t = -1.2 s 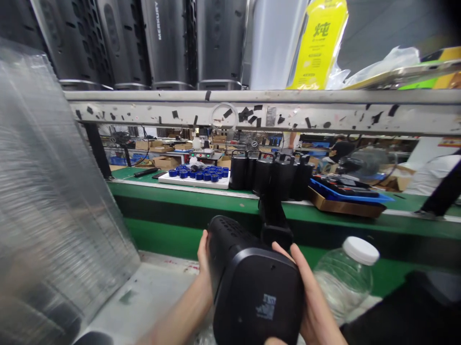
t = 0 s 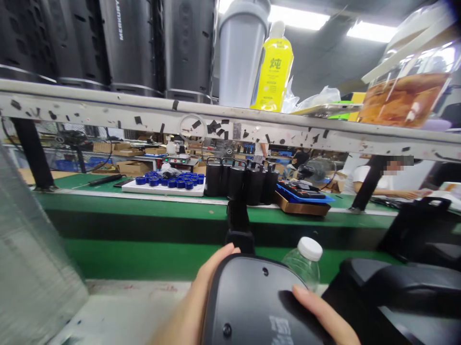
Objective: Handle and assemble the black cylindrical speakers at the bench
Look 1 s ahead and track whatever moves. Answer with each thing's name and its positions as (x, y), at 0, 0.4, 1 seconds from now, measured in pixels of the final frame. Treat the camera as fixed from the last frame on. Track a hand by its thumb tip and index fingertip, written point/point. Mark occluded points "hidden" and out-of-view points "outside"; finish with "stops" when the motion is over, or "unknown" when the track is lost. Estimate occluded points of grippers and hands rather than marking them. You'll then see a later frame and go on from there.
black cylindrical speaker: hidden (188, 280) (173, 278)

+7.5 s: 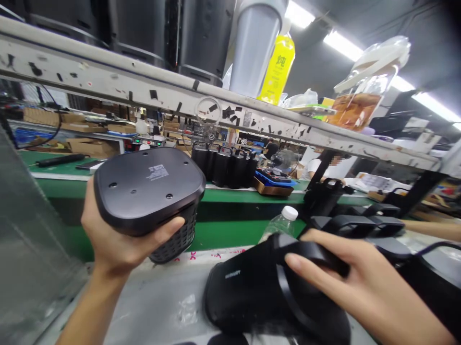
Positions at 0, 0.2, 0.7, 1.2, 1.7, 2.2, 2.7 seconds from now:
black cylindrical speaker: (155, 201) (154, 201) (147, 199) (145, 198) (138, 196) (136, 197) (124, 194)
black cylindrical speaker: (270, 290) (254, 276) (236, 262) (221, 208) (223, 209) (213, 211) (184, 210)
left hand: (179, 214)/(124, 162) (176, 213)/(122, 164) (173, 211)/(112, 159) (170, 205)/(107, 155) (160, 199)/(113, 162) (156, 199)/(111, 161) (145, 194)/(98, 161)
right hand: (280, 246)/(296, 262) (252, 218)/(275, 232) (217, 196)/(235, 202) (216, 175)/(226, 178) (221, 182)/(228, 198) (226, 213)/(228, 228) (172, 251)/(177, 250)

